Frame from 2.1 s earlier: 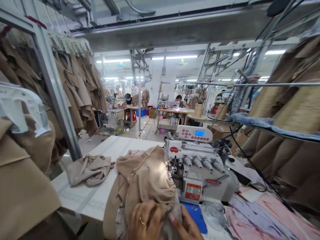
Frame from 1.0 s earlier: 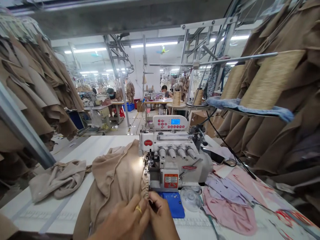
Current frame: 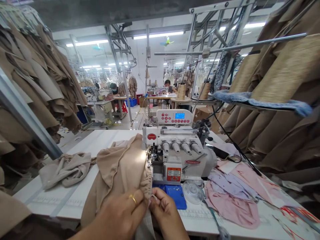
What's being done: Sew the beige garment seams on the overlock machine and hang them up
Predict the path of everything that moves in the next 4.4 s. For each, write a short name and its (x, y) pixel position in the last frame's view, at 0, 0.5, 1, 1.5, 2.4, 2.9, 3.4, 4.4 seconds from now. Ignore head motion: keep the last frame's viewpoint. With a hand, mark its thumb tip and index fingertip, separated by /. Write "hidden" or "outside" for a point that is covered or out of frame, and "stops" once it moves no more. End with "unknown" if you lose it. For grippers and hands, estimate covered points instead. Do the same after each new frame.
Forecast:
beige garment with gathered seam: (120, 180) (121, 179) (122, 177) (125, 177) (124, 173) (122, 176) (125, 185) (120, 176)
left hand: (144, 205)/(147, 202) (146, 214)/(148, 210) (145, 188)/(151, 172) (141, 175)/(146, 162) (139, 192)/(145, 188) (142, 206)/(149, 204) (135, 166)/(138, 165) (142, 187)/(148, 171)
right hand: (148, 197)/(144, 200) (146, 199)/(145, 203) (149, 192)/(146, 197) (149, 183)/(145, 185) (143, 195)/(141, 178) (145, 198)/(138, 200) (147, 197)/(147, 214) (145, 184)/(146, 195)

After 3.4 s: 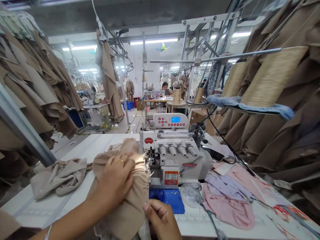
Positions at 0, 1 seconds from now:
beige garment with gathered seam: (122, 190) (117, 181)
left hand: (132, 171)/(136, 169) (139, 192)/(145, 175)
right hand: (145, 202)/(145, 220) (143, 189)/(144, 200)

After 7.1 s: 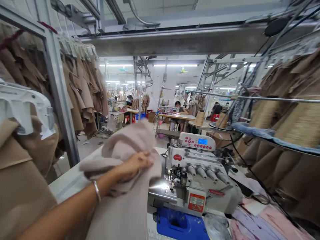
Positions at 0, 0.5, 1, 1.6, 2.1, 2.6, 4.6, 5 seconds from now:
beige garment with gathered seam: (122, 187) (143, 204) (145, 224) (157, 230) (149, 238) (138, 216) hidden (157, 202)
left hand: (147, 159)/(146, 157) (167, 182)/(169, 181) (173, 155)/(165, 165) (147, 227)/(149, 228) (122, 179)/(109, 196) (167, 193)/(164, 198) unknown

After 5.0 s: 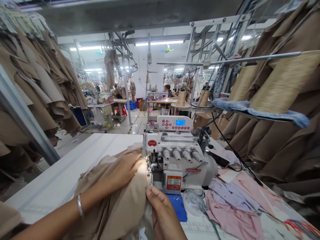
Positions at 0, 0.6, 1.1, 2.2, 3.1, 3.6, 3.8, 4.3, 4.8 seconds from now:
beige garment with gathered seam: (118, 197) (118, 203) (113, 206) (108, 197) (115, 189) (115, 187) (115, 187) (115, 189) (113, 190)
right hand: (147, 191)/(142, 193) (145, 217)/(145, 204) (142, 221)/(140, 208) (143, 224)/(138, 207) (145, 192)/(139, 195) (144, 193)/(138, 195) (144, 193)/(138, 193) (148, 195)/(141, 198) (148, 199)/(141, 196)

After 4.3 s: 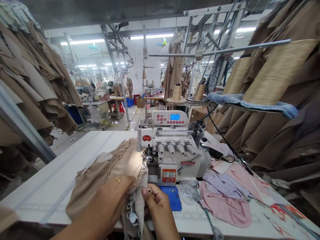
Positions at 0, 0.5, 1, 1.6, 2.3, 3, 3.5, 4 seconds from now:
left hand: (128, 189)/(139, 186) (135, 209)/(143, 196) (141, 191)/(148, 178) (135, 187)/(143, 182) (121, 207)/(130, 196) (137, 215)/(143, 213) (142, 199)/(143, 186) (137, 186)/(144, 177)
right hand: (143, 187)/(137, 191) (142, 191)/(136, 189) (144, 189)/(141, 198) (134, 197)/(138, 175) (142, 218)/(135, 216) (137, 205)/(131, 199) (140, 203)/(138, 220) unknown

